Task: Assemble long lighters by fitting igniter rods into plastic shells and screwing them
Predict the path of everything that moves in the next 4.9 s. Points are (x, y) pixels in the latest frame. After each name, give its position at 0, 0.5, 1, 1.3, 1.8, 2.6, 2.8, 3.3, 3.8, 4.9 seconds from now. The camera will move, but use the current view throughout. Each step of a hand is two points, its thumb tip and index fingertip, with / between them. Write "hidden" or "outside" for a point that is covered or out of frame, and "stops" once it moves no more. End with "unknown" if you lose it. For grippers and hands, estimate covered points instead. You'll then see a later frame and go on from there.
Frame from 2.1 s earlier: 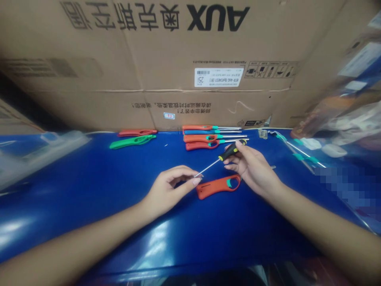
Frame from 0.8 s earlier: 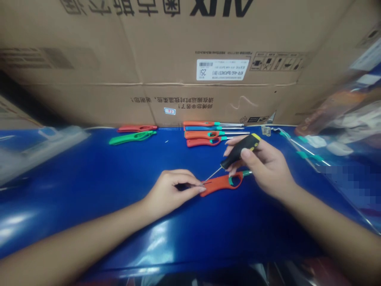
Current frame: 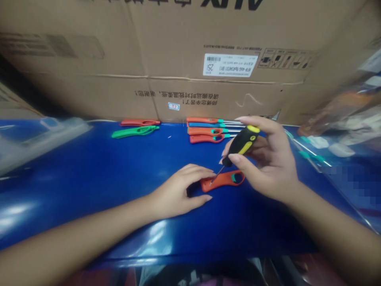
black and yellow screwdriver: (238, 146) (233, 155) (233, 157) (228, 159) (234, 158) (246, 151) (247, 161) (232, 152) (249, 153) (247, 154)
orange long lighter: (225, 179) (224, 179) (223, 180) (222, 180) (225, 179) (238, 175) (229, 178) (233, 177) stops
left hand: (212, 199)/(219, 176) (206, 194)/(217, 177) (207, 194)/(218, 178) (207, 194)/(218, 180) (212, 193)/(217, 179) (218, 185)/(224, 172) (219, 185)/(223, 176) (221, 186)/(229, 177) stops
right hand: (228, 160)/(236, 121) (222, 172)/(232, 133) (222, 172)/(229, 135) (218, 174)/(221, 137) (220, 172)/(216, 144) (250, 148)/(234, 133) (242, 164)/(229, 143) (237, 152)/(227, 130) (235, 158)/(232, 139) (234, 161)/(227, 141)

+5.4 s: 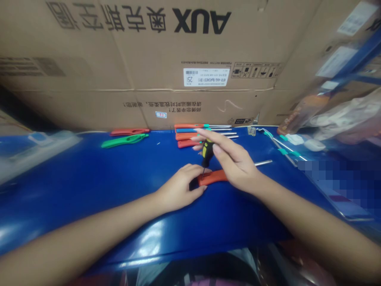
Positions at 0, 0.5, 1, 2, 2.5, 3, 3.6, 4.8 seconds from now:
black and yellow screwdriver: (207, 153) (209, 155) (213, 163) (213, 158) (215, 160) (212, 160) (219, 156) (251, 142)
orange long lighter: (218, 176) (215, 177) (213, 178) (216, 177) (216, 178) (216, 178) (213, 180) (204, 138)
left hand: (206, 186)/(212, 177) (206, 186)/(209, 180) (206, 185)/(208, 182) (206, 186)/(212, 177) (206, 186)/(210, 179) (206, 186)/(209, 181) (207, 186)/(210, 180) (178, 140)/(183, 135)
right hand: (211, 154)/(196, 136) (206, 160)/(198, 144) (205, 168)/(199, 153) (207, 158)/(196, 144) (206, 162)/(198, 149) (205, 163)/(200, 154) (201, 162)/(201, 153) (249, 147)/(243, 143)

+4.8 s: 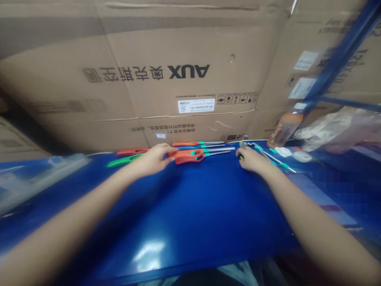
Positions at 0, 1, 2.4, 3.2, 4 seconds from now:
orange long lighter: (195, 156) (193, 146) stops
green lighter shell half: (122, 160) (122, 160) (186, 192) (189, 174) (212, 215)
green lighter shell half: (123, 163) (123, 163) (188, 196) (196, 186) (192, 183)
left hand: (175, 158)/(179, 153) (176, 151)/(179, 144) (186, 200)/(192, 190) (183, 191)/(182, 181) (183, 193)/(190, 185)
right hand: (241, 161)/(236, 157) (219, 165)/(214, 158) (198, 203)/(197, 199) (208, 170)/(208, 172) (215, 192)/(211, 194)

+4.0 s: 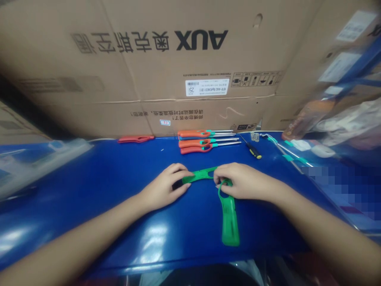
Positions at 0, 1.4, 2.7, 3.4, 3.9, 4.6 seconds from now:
green lighter shell half: (229, 216) (201, 190) (201, 187) (204, 188) (197, 185) (191, 183)
green lighter shell half: (201, 175) (201, 174) (199, 174) (201, 173) (189, 168) (189, 168)
metal igniter rod with wires: hidden hidden hidden (294, 161) (264, 166) (207, 176)
left hand: (189, 184)/(196, 177) (182, 189)/(199, 180) (191, 194)/(197, 179) (192, 196)/(197, 185) (185, 192)/(190, 183) (182, 177)/(175, 173)
right hand: (224, 185)/(220, 187) (214, 180)/(211, 179) (215, 182)/(212, 181) (273, 150)/(278, 147) unknown

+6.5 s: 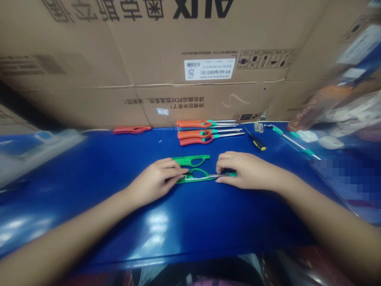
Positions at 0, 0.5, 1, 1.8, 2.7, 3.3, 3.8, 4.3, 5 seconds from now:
metal igniter rod with wires: (220, 176) (217, 178) (218, 178) (217, 177) (216, 179) stops
right hand: (218, 179)/(219, 178) (213, 176)/(216, 178) (214, 176)/(216, 181) (215, 176)/(210, 177) (207, 185)/(202, 183) stops

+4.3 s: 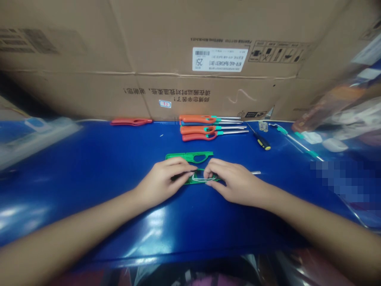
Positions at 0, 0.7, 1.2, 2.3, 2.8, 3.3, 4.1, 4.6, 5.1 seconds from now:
green lighter shell half: (196, 178) (196, 178) (196, 178) (199, 179) (199, 179) (199, 178) (194, 179) (190, 184) (196, 178)
left hand: (192, 174)/(199, 170) (192, 174)/(201, 170) (192, 176)/(200, 171) (194, 177)/(201, 175) (195, 179)/(202, 177) (195, 177)/(201, 175) (191, 176)/(198, 174) (193, 194)/(199, 179) (192, 184)/(200, 174)

